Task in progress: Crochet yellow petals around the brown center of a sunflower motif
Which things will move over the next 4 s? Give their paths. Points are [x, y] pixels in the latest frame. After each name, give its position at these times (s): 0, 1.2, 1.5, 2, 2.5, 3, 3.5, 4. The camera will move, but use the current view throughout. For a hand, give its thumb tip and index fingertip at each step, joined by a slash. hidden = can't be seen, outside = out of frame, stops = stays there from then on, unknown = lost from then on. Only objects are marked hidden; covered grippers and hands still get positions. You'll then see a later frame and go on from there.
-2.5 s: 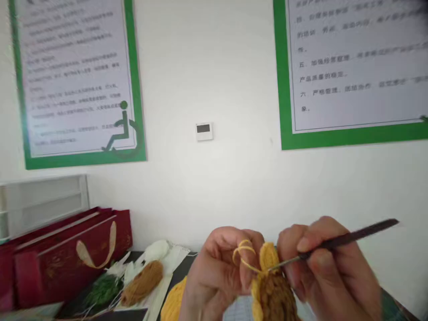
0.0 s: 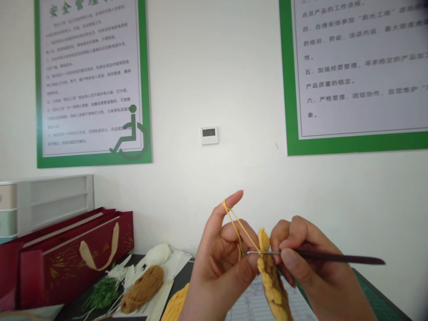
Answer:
dark-handled crochet hook: [318, 256] [341, 282] [339, 269] [323, 274] [323, 258] [322, 238] [338, 250] [338, 270]
crocheted yellow and brown sunflower: [273, 278] [287, 284] [282, 279] [275, 269] [269, 261] [274, 266] stops
left hand: [264, 254]/[239, 195] [283, 266]/[259, 215] [280, 264]/[257, 221] [281, 262]/[255, 224] [269, 247]/[250, 218] [271, 251]/[255, 219] [268, 250]/[257, 222] [264, 252]/[257, 224]
right hand: [282, 243]/[289, 257] [307, 279]/[305, 267] [310, 269]/[310, 265] [292, 273]/[289, 263] [293, 254]/[290, 248] [309, 245]/[301, 241] [321, 254]/[315, 249] [312, 271]/[307, 260]

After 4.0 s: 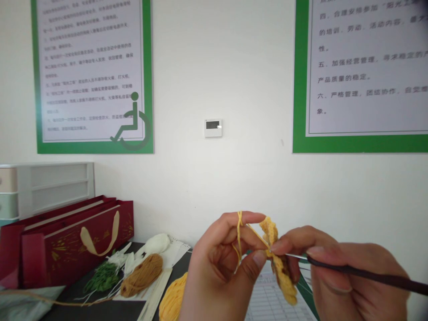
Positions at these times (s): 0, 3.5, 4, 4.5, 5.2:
dark-handled crochet hook: [354, 272] hidden hidden [330, 246] [330, 271]
crocheted yellow and brown sunflower: [279, 263] [288, 295] [279, 297] [274, 297] [276, 278]
left hand: [270, 248]/[263, 220] [270, 320]/[239, 266] [255, 306]/[239, 266] [263, 296]/[242, 268] [272, 254]/[238, 245]

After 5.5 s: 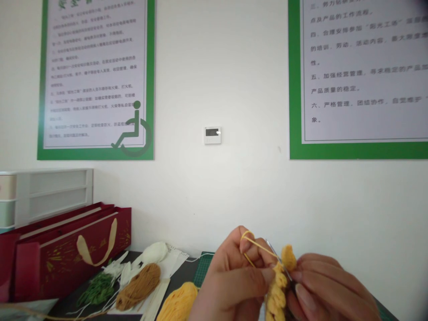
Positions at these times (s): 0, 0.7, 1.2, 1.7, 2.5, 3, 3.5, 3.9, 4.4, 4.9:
dark-handled crochet hook: [294, 287] [324, 253] [331, 259] [320, 291] [338, 258] [343, 247] [347, 263] [336, 300] [325, 302] [325, 294]
crocheted yellow and brown sunflower: [281, 290] [289, 290] [283, 288] [271, 269] [268, 253] stops
left hand: [276, 274]/[247, 253] [282, 270]/[249, 209] [275, 265]/[250, 214] [289, 269]/[252, 218] [272, 247]/[249, 215] [272, 248]/[248, 214] stops
right hand: [288, 279]/[300, 282] [317, 260]/[306, 254] [314, 265]/[312, 258] [279, 278]/[277, 266] [299, 250]/[296, 250] [313, 245]/[305, 244] [322, 256]/[315, 253] [310, 286]/[304, 274] [300, 286]/[303, 277] [313, 285]/[302, 274]

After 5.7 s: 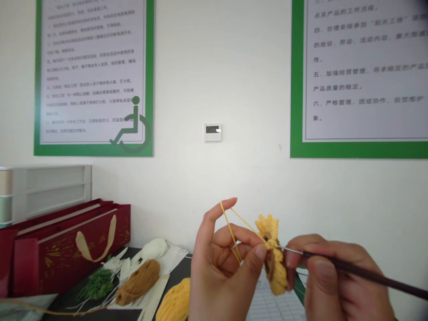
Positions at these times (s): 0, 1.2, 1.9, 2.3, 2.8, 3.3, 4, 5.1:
dark-handled crochet hook: [351, 268] hidden [346, 252] [318, 252] [328, 261] [330, 287] [330, 267] [342, 255]
crocheted yellow and brown sunflower: [272, 255] [291, 266] [284, 269] [279, 269] [279, 272] [286, 265] [266, 256] [295, 292]
left hand: [271, 240]/[231, 201] [296, 265]/[265, 216] [282, 258]/[260, 212] [282, 256]/[249, 206] [281, 254]/[242, 201] [298, 266]/[260, 209] [276, 243]/[239, 203] [295, 269]/[256, 208]

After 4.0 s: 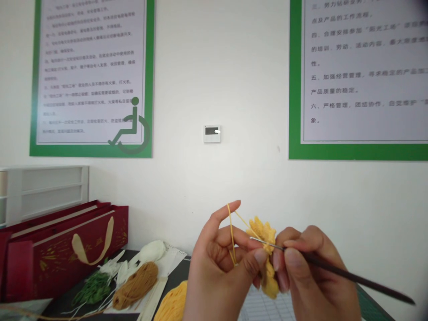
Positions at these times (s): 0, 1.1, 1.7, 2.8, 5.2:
dark-handled crochet hook: [329, 267] [340, 256] [348, 256] hidden hidden
crocheted yellow and brown sunflower: [266, 257] [295, 293] [285, 290] [274, 272] [293, 273]
left hand: [276, 244]/[239, 204] [295, 269]/[255, 209] [279, 264]/[253, 213] [274, 254]/[246, 213] [300, 285]/[271, 216]
right hand: [292, 250]/[294, 258] [316, 261]/[313, 257] [333, 265]/[323, 262] unknown

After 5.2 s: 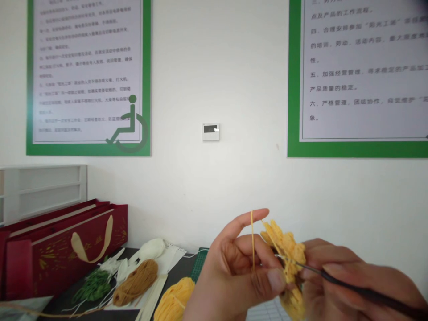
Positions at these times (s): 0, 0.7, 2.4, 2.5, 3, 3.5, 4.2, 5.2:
dark-handled crochet hook: hidden [307, 241] [290, 264] [330, 279] [330, 245] [344, 255] [346, 278] [282, 271]
crocheted yellow and brown sunflower: [289, 269] [279, 280] [276, 268] [288, 286] [272, 283] [269, 281] [266, 278] [268, 245]
left hand: [296, 280]/[268, 213] [279, 256]/[257, 211] [287, 265]/[258, 210] [292, 269]/[260, 210] [272, 251]/[252, 212] [267, 250]/[253, 215] [266, 246]/[251, 215] [273, 243]/[235, 200]

